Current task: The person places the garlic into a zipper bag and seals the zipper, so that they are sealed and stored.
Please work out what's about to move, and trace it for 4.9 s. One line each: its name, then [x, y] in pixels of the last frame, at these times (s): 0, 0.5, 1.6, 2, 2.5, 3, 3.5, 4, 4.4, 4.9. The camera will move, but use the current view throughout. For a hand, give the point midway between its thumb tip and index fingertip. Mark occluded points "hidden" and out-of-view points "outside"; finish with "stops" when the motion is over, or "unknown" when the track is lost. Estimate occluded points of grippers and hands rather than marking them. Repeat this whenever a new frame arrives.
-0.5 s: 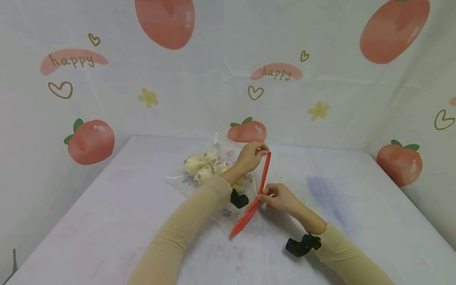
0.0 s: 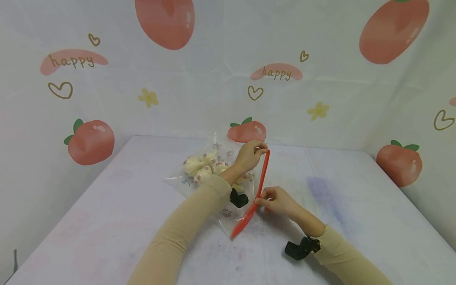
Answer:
clear zipper bag of garlic with red seal: [220, 183] [220, 183] [218, 182] [217, 181] [217, 180] [216, 180] [218, 180] [226, 182] [229, 180] [231, 178]
left hand: [266, 151] [265, 149] [261, 141] [260, 139] [259, 135] [257, 132] [261, 136] [249, 139] [204, 143] [192, 163]
right hand: [256, 205] [255, 209] [251, 218] [249, 221] [248, 225] [244, 233] [244, 224] [253, 198] [263, 192] [273, 178]

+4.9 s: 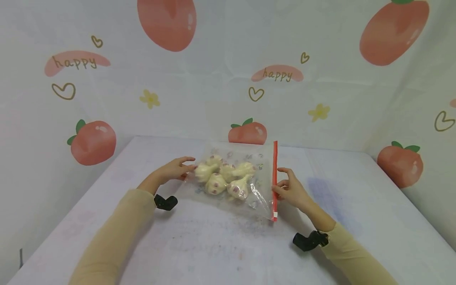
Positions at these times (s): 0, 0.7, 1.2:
left hand: [193, 164] [197, 174] [196, 175]

